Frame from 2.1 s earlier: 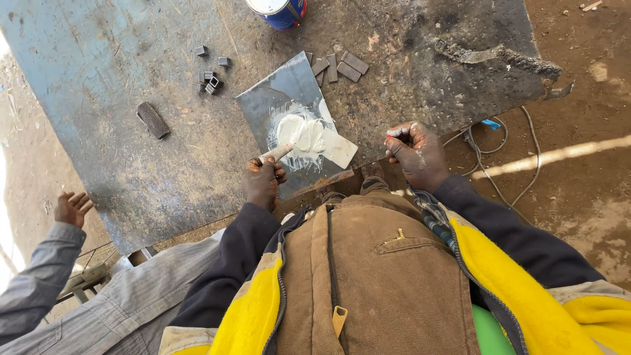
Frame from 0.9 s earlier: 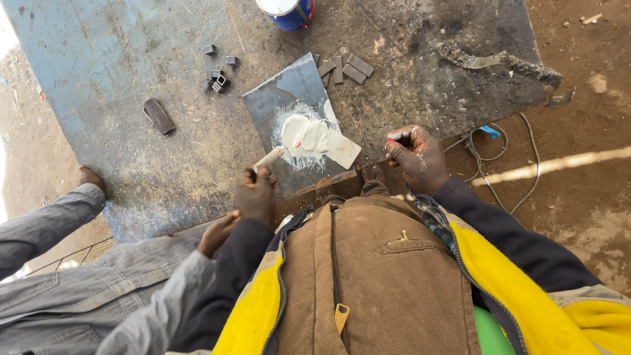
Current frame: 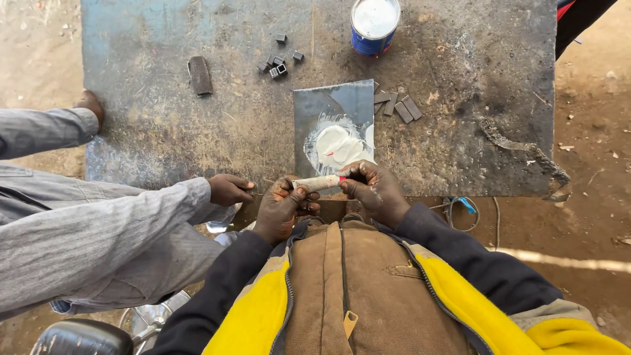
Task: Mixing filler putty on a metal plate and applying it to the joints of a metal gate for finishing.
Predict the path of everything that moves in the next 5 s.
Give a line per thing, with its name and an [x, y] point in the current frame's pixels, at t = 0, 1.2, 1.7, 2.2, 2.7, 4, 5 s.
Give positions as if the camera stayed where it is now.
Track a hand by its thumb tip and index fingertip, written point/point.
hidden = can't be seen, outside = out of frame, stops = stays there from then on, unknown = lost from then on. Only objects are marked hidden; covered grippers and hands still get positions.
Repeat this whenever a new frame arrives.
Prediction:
small white hardener tube: [317, 182] [287, 190] [259, 189] [265, 174] [225, 144] stops
red tube cap: [342, 179] [294, 193] [280, 192] [282, 177] [239, 136] stops
flat white putty spreader: [363, 158] [363, 158] [363, 158] [363, 158] [375, 177] [364, 159] [350, 176]
left hand: [304, 187]/[306, 189] [254, 184]/[258, 190] [253, 189]/[254, 191] [256, 180]/[256, 182] [261, 172]/[252, 172] [316, 166]/[309, 172] [317, 163]/[310, 163]
right hand: [336, 181]/[340, 174] [295, 194]/[301, 188] [285, 187]/[289, 192] [299, 175]/[298, 193] [385, 179]/[393, 186] [368, 161]/[388, 162] [360, 177]/[370, 178]

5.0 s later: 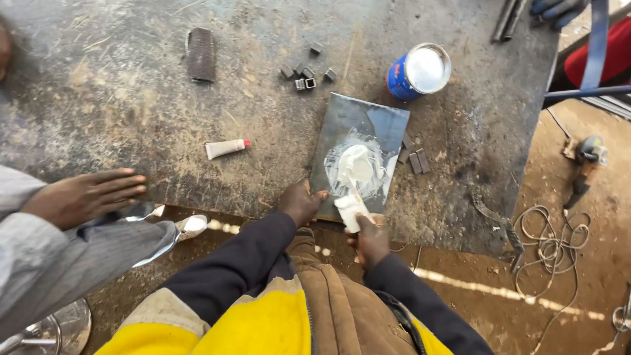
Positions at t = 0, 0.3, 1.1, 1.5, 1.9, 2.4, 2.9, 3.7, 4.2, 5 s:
flat white putty spreader: [353, 211] [364, 175] [369, 201] [387, 142] [340, 144] [346, 160] [371, 199] [346, 174] [343, 196] [355, 135]
left hand: [326, 193]/[310, 186] [323, 193]/[311, 197] [326, 194]/[309, 192] [322, 194]/[310, 197] [322, 191]/[312, 200] [324, 185]/[313, 193] [326, 189]/[307, 180] [327, 191]/[316, 193] [326, 190]/[315, 185] [326, 194]/[311, 196]
right hand: [359, 213]/[367, 214] [364, 172]/[375, 175] [371, 201]/[382, 213] [388, 144]/[396, 143] [351, 138]/[344, 142] [349, 175]/[344, 171] [377, 200]/[392, 206] [358, 165]/[355, 165] [347, 204]/[342, 203] [371, 133]/[368, 125]

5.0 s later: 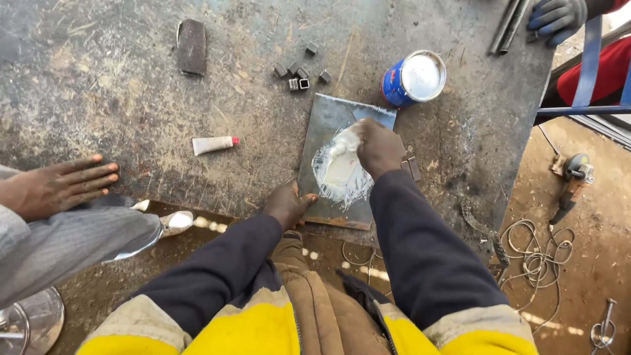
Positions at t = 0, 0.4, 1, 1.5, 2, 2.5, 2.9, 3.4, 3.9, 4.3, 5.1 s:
flat white putty spreader: [348, 138] [357, 163] [370, 207] [379, 146] [353, 164] [349, 194] [381, 195] [375, 176] [381, 180] [377, 170] [338, 192]
right hand: [364, 137]/[361, 129] [374, 159]/[367, 156] [370, 209]/[377, 204] [384, 151]/[394, 138] [374, 157]/[361, 156] [351, 214]/[343, 208] [387, 200]/[402, 203] [374, 175]/[383, 179] [382, 176]/[401, 179] [380, 168]/[387, 160] [341, 208]/[336, 197]

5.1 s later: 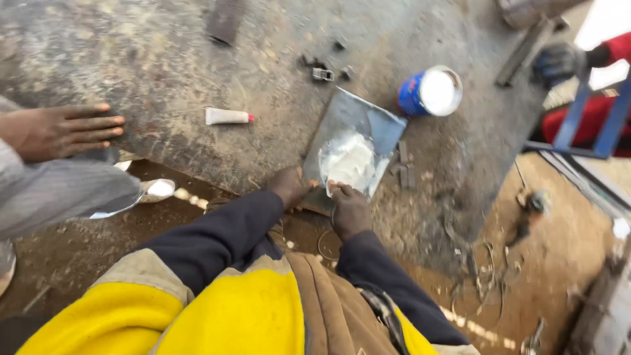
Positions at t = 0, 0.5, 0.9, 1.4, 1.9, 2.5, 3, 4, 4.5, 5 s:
flat white putty spreader: [334, 182] [369, 186] [358, 136] [366, 157] [342, 182] [354, 188] [364, 131] [334, 187] [359, 200] [374, 131]
left hand: [326, 186]/[304, 179] [320, 181]/[304, 187] [316, 182]/[301, 176] [317, 180]/[303, 185] [322, 183]/[307, 183] [316, 183]/[298, 170] [316, 183]/[300, 177] [328, 182]/[309, 181] [316, 183]/[298, 170] [313, 180]/[296, 170]
right hand: [335, 198]/[332, 187] [377, 193]/[379, 197] [368, 129]/[366, 127] [388, 149]/[382, 150] [344, 200]/[342, 203] [360, 193]/[368, 197] [375, 128]/[377, 119] [333, 194]/[326, 192] [365, 206]/[373, 210] [380, 127]/[383, 122]

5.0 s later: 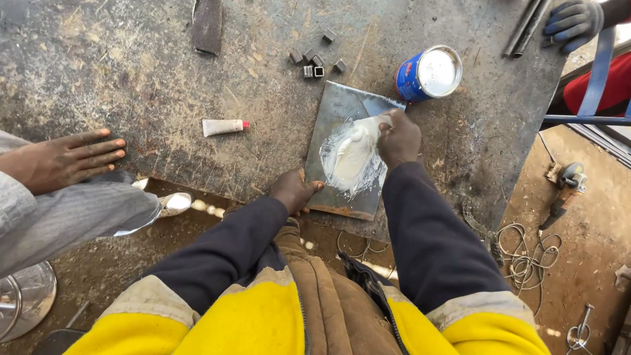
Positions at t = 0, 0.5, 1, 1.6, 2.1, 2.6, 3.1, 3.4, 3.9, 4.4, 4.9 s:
flat white putty spreader: [378, 125] [363, 167] [347, 194] [387, 170] [353, 157] [346, 171] [365, 214] [365, 191] [367, 138] [367, 147] [359, 198]
left hand: [319, 182]/[302, 173] [321, 179]/[303, 173] [327, 183]/[305, 179] [322, 184]/[303, 174] [318, 181]/[303, 176] [322, 179]/[304, 177] [324, 181]/[305, 181] [325, 185]/[303, 178] [319, 183]/[301, 174] [321, 181]/[308, 180] [324, 183]/[310, 187]
right hand: [384, 121]/[386, 115] [378, 156]/[374, 158] [352, 212]/[345, 201] [389, 174]/[397, 174] [362, 162]/[362, 159] [341, 184]/[342, 187] [373, 215]/[376, 222] [371, 194]/[384, 200] [376, 134]/[377, 128] [381, 141]/[381, 147] [368, 209]/[376, 216]

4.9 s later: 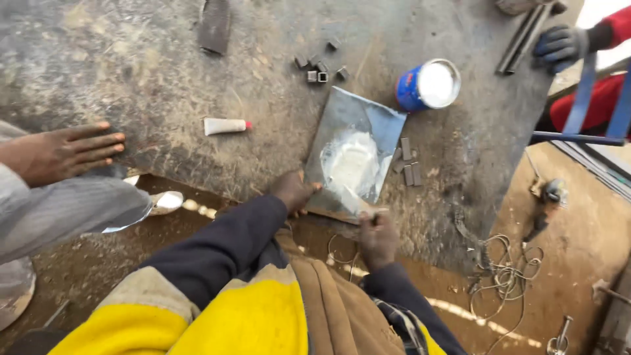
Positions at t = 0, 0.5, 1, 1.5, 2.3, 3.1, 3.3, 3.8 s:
flat white putty spreader: [356, 203] [368, 186] [343, 150] [361, 156] [372, 205] [351, 149] [356, 174] [338, 206]
left hand: [323, 187]/[309, 190] [320, 187]/[302, 177] [318, 186]/[304, 182] [318, 186]/[304, 182] [322, 186]/[302, 178] [319, 185]/[299, 176] [319, 186]/[302, 177] [315, 185]/[303, 187]
right hand: [364, 214]/[372, 222] [375, 191]/[382, 192] [350, 146]/[350, 148] [378, 161]/[377, 165] [377, 210]/[388, 215] [357, 147]/[356, 150] [366, 163]/[365, 165] [343, 220]/[338, 212]

